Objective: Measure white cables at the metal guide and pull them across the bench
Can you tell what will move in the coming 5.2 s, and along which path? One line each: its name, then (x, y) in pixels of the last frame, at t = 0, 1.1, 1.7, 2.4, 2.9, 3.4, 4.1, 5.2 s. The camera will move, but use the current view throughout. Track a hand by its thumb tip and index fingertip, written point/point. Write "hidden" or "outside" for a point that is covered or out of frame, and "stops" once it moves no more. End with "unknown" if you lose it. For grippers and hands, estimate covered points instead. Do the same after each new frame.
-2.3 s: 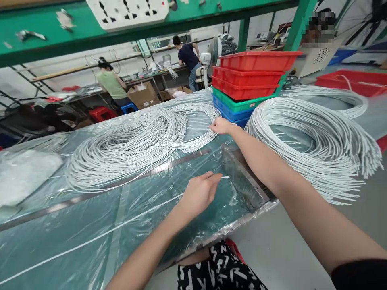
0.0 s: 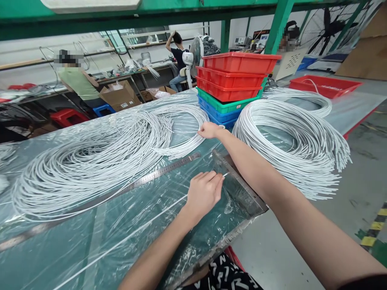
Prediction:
white cable: (112, 249) (73, 278) (71, 276) (75, 277) (63, 284) (66, 283) (65, 279) outside
left hand: (223, 178)/(221, 181) (225, 180)/(222, 184) (223, 180)/(221, 185) (221, 181)/(220, 186) (223, 181)/(221, 186) (223, 181)/(221, 185) (220, 179)/(219, 182) (109, 243)/(115, 244)

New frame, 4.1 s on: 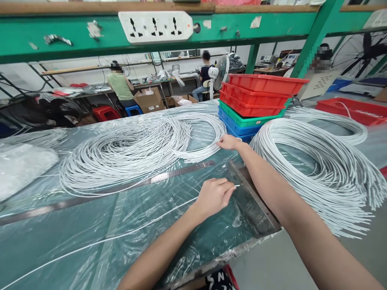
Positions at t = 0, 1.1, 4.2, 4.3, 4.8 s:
white cable: (103, 241) (61, 265) (106, 225) stops
white cable: hidden hidden outside outside (87, 264)
left hand: (234, 188)/(232, 191) (127, 225)/(130, 228) (106, 269)/(118, 247) (164, 242)/(173, 229) (238, 205)/(238, 207)
right hand: (217, 144)/(220, 149) (215, 147)/(219, 151) (216, 163)/(222, 160) stops

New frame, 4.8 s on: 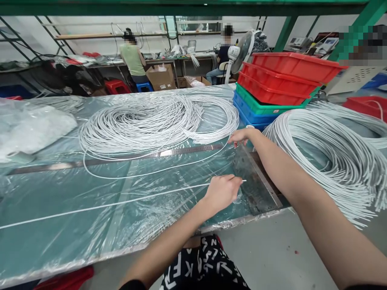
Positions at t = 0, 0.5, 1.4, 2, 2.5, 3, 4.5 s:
white cable: (106, 205) (110, 214) (105, 208) (111, 208) stops

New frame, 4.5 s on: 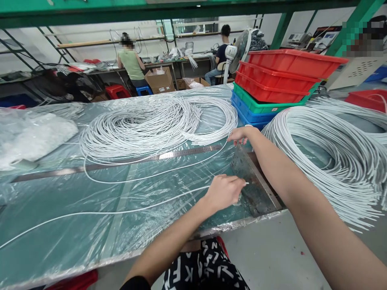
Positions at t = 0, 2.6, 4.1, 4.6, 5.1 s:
white cable: (109, 213) hidden (121, 192) stops
white cable: hidden hidden outside (102, 211) (112, 218)
right hand: (223, 144)/(229, 143) (232, 127)/(235, 131) (230, 134)/(233, 137) (227, 134)/(230, 133) (227, 134)/(231, 134)

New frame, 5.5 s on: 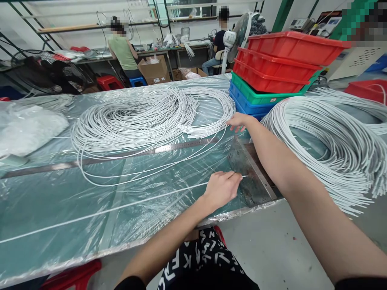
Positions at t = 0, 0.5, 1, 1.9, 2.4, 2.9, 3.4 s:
white cable: (106, 211) (106, 206) (105, 207) (105, 207) (106, 207) (103, 204) (101, 203)
left hand: (240, 179)/(239, 179) (240, 178)/(238, 180) (240, 179)/(238, 181) (240, 178)/(239, 180) (239, 178)/(239, 180) (239, 178)/(239, 180) (216, 135)/(217, 141)
right hand: (222, 126)/(228, 126) (223, 126)/(228, 125) (222, 127)/(227, 125) (223, 127)/(228, 125) (224, 127)/(228, 125) (224, 126)/(228, 126) (211, 123)/(218, 130)

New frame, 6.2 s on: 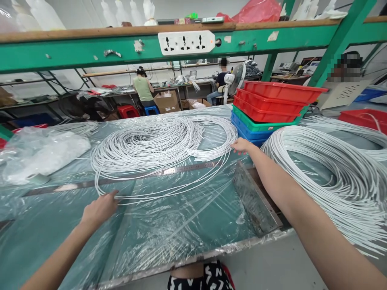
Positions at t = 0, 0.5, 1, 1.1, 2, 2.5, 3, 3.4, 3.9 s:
white cable: hidden outside outside outside (120, 234) (122, 234) (120, 234) stops

